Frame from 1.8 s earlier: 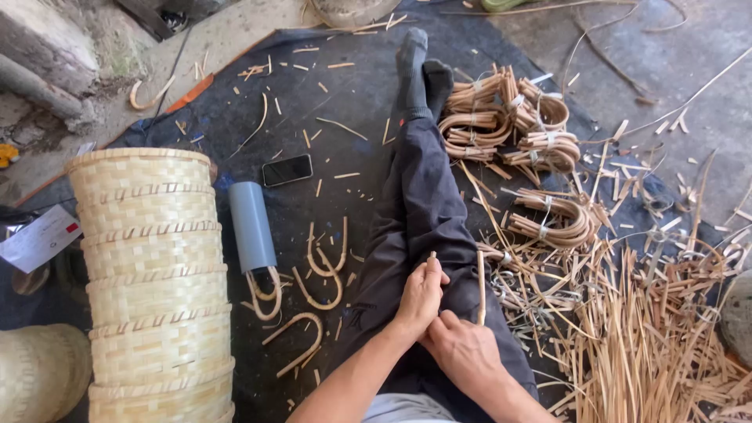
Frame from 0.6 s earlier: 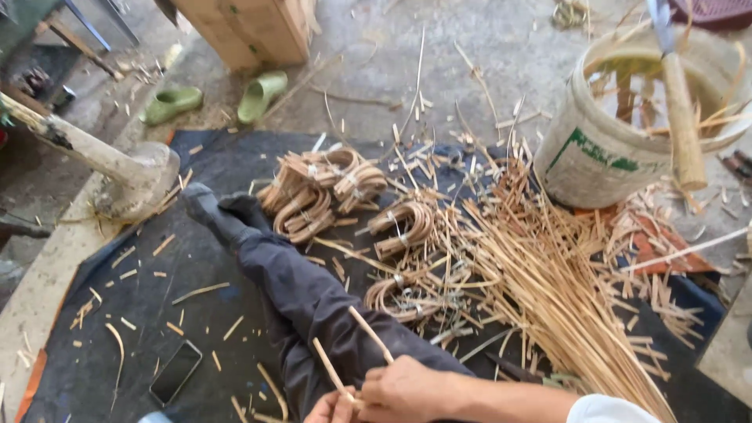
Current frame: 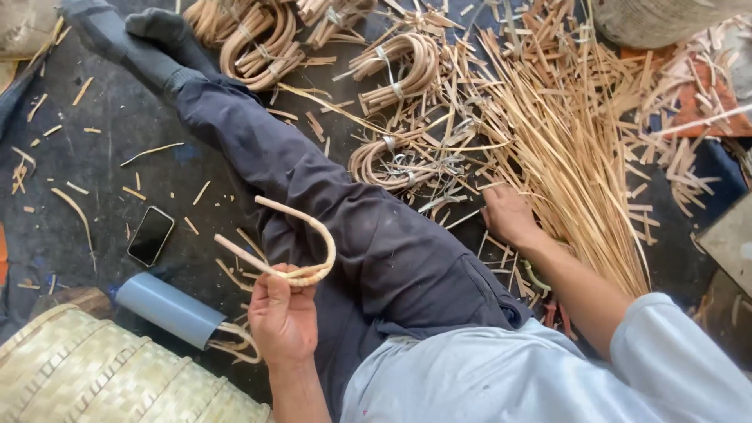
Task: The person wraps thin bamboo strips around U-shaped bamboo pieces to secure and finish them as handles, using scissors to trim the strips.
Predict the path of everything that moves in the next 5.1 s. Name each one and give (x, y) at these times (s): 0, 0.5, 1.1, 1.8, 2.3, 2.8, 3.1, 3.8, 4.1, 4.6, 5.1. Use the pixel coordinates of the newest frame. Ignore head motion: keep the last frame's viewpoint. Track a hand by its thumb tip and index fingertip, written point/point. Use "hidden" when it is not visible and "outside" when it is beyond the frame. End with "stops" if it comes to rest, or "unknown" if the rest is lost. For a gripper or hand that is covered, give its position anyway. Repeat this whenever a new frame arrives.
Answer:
wrapped U-shaped bamboo handle: (329, 256) (302, 217) (298, 214) (327, 200) (336, 197) (276, 297) (274, 309) stops
green-handled scissors: (532, 275) (487, 238) (510, 255) (360, 265) (390, 259) (485, 234) (470, 243) stops
long thin bamboo strip: hidden hidden hidden hidden hidden hidden (468, 143) (345, 234) (285, 253) (337, 250) (296, 244)
left hand: (273, 278)/(280, 268) (269, 271)/(262, 260) (291, 266)/(280, 259) (317, 262)/(304, 257) (315, 260)/(303, 256) (239, 320)/(236, 312) (253, 311)/(244, 308) (355, 244)/(363, 232) (299, 255)/(303, 239) (193, 282)/(203, 269) (96, 336)/(100, 322)
right hand: (482, 209)/(488, 197) (522, 251)/(527, 230) (537, 267)/(558, 235) (428, 263)/(433, 230) (432, 263)/(441, 234) (498, 227)/(503, 222) (450, 183)/(451, 172) (409, 264)/(402, 253) (415, 262)/(408, 252) (513, 193)/(512, 181) (582, 160)/(582, 140)

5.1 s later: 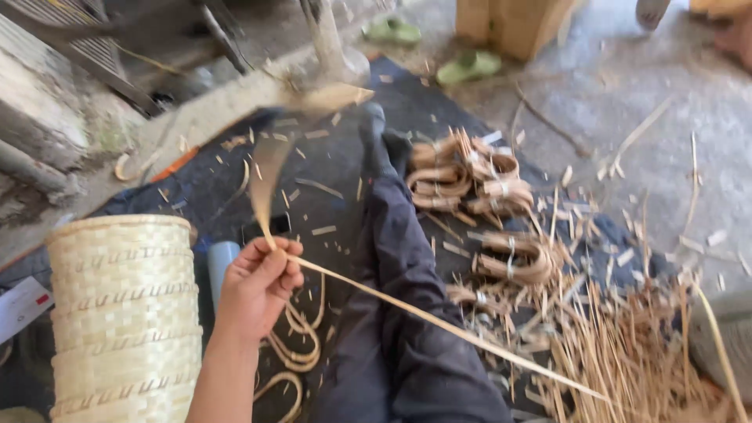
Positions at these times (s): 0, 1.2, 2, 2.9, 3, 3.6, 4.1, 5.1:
long thin bamboo strip: (394, 302) (502, 259) (557, 223) (563, 274) (560, 274) (452, 322) (451, 325) (392, 355)
small tied bundle of U-shaped bamboo: (472, 298) (474, 276) (473, 252) stops
thick tied bundle of U-shaped bamboo: (513, 258) (513, 258) (551, 231) (488, 286) (486, 287) (450, 283) (419, 262) (396, 260)
left hand: (278, 251)/(284, 246) (480, 368)/(485, 366) (461, 333)/(466, 329) (481, 313)/(477, 301) (483, 316)/(477, 300) (430, 307)/(421, 278) (423, 310)/(398, 276) (390, 312)/(392, 298)
right hand: outside/(669, 406) (500, 290)/(500, 287) (543, 250)/(555, 244) (527, 308)/(519, 304) (525, 309)/(518, 305) (451, 332)/(449, 317) (446, 333)/(453, 326) (415, 351)/(414, 330)

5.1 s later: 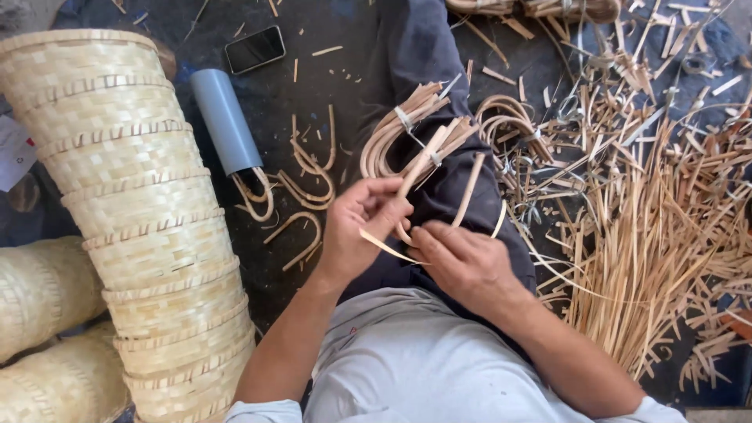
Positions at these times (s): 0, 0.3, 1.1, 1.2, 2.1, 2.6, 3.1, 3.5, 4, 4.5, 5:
long thin bamboo strip: (394, 250) (434, 248) (478, 186) (463, 198) (439, 208) (462, 179) (438, 192) (440, 200) (441, 203) (439, 205) (457, 173)
plain U-shaped bamboo piece: (408, 235) (386, 248) (445, 217) (446, 216) (441, 221) (418, 191) (419, 200) (420, 204) (426, 207) (425, 211) (416, 186)
left hand: (396, 202)/(400, 183) (381, 202)/(388, 191) (415, 215)/(416, 201) (417, 216)/(415, 203) (425, 223)/(423, 209) (404, 195)/(407, 183) (412, 206)/(408, 181) (413, 208)/(408, 180) (418, 211)/(418, 194) (419, 214)/(418, 202) (399, 197)/(393, 186)
right hand: (420, 246)/(421, 227) (459, 229)/(462, 211) (504, 220)/(502, 191) (496, 219)/(492, 196) (475, 219)/(453, 202) (493, 170)/(485, 163) (467, 191)/(452, 185) (465, 200)/(451, 195) (462, 204)/(447, 200) (458, 205)/(443, 204) (499, 193)/(497, 179)

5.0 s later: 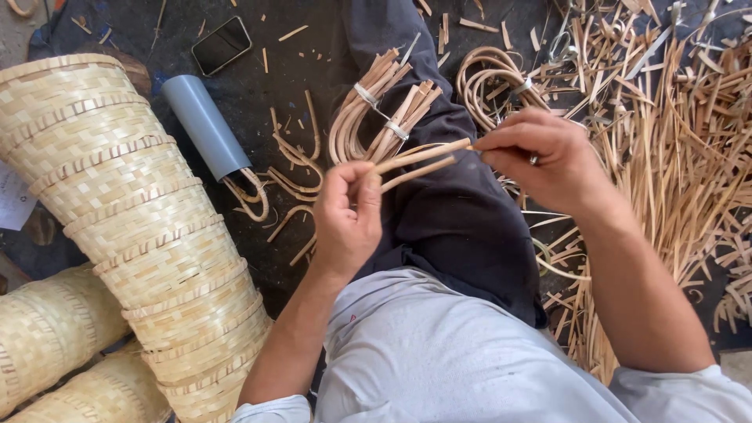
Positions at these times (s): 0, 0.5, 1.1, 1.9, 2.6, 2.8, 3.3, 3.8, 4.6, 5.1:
long thin bamboo strip: (435, 146) (520, 266) (410, 208) (485, 267) (518, 190) (536, 182) (443, 197) (424, 238) (473, 223) (477, 224)
plain U-shaped bamboo piece: (394, 166) (412, 175) (412, 178) (412, 177) (433, 204) (439, 208) (421, 192) (422, 194) (428, 206) (424, 211)
left hand: (377, 180)/(370, 170) (397, 189)/(391, 177) (397, 186)/(393, 178) (397, 185)/(396, 178) (420, 208)/(417, 198) (424, 213)/(421, 205) (411, 202)/(411, 198) (413, 211)/(412, 201) (425, 217)/(416, 210) (421, 228)/(412, 226)
right hand: (484, 160)/(480, 145) (442, 193)/(440, 184) (416, 226)/(420, 231) (429, 225)/(407, 204) (407, 191)/(418, 205) (418, 189)/(426, 199) (537, 179)/(543, 181) (452, 264)/(452, 259) (420, 195)/(428, 185) (423, 205)/(427, 195)

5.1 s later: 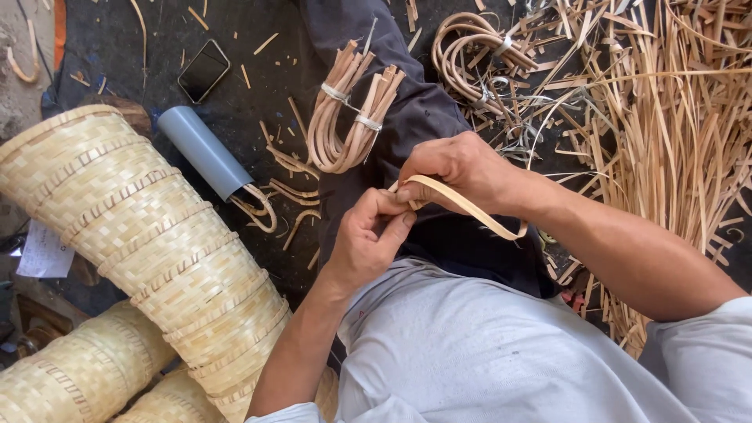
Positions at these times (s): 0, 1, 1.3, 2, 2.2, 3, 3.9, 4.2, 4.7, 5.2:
long thin bamboo strip: (464, 204) (451, 145) (462, 197) (459, 300) (461, 261) (480, 179) (443, 104) (443, 121) (448, 195) (435, 163)
plain U-shaped bamboo piece: (409, 200) (424, 208) (422, 200) (419, 194) (412, 205) (435, 215) (429, 184) (428, 194) (432, 204) (437, 201)
left hand: (411, 217)/(401, 216) (412, 215)/(412, 205) (410, 211)/(408, 205) (408, 205)/(411, 198) (413, 212)/(413, 202) (423, 222)/(424, 206) (415, 195)/(423, 187) (419, 200)/(427, 190) (422, 212)/(417, 201) (424, 209)/(425, 195)
right hand: (402, 195)/(407, 184) (431, 177)/(455, 195) (585, 112)/(622, 126) (424, 235)/(408, 225) (421, 210)/(415, 198) (416, 198)/(431, 209) (440, 216)/(430, 204) (434, 225)/(428, 217) (419, 189)/(426, 180) (431, 168)/(436, 166)

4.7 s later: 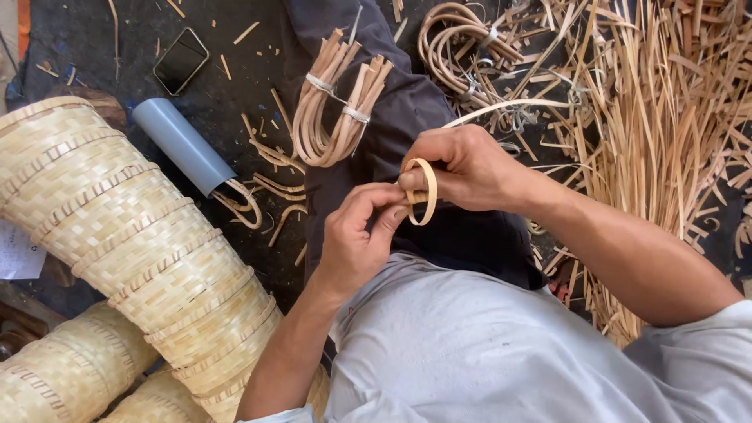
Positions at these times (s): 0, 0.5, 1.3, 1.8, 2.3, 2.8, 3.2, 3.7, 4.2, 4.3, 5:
long thin bamboo strip: (431, 188) (417, 156) (444, 144) (454, 170) (440, 223) (456, 176) (457, 161) (425, 111) (441, 110) (440, 114) (459, 181)
plain U-shaped bamboo piece: (415, 197) (420, 195) (415, 175) (412, 173) (412, 175) (429, 194) (430, 192) (420, 170) (416, 187) (413, 191) (438, 202)
left hand: (405, 206)/(400, 195) (407, 203)/(408, 188) (397, 186)/(397, 175) (400, 186)/(404, 178) (417, 202)/(416, 186) (411, 201)/(408, 190) (414, 198)/(415, 185) (402, 182)/(411, 175) (418, 198)/(420, 184) (417, 199)/(416, 186) (426, 205)/(421, 195)
right hand: (402, 182)/(408, 174) (413, 161)/(418, 159) (571, 155)/(576, 137) (503, 182)/(499, 175) (428, 202)/(412, 189) (421, 171)/(420, 178) (448, 161)/(450, 179) (520, 152)/(524, 151) (421, 198)/(415, 180) (414, 193)/(416, 176) (423, 179)/(440, 191)

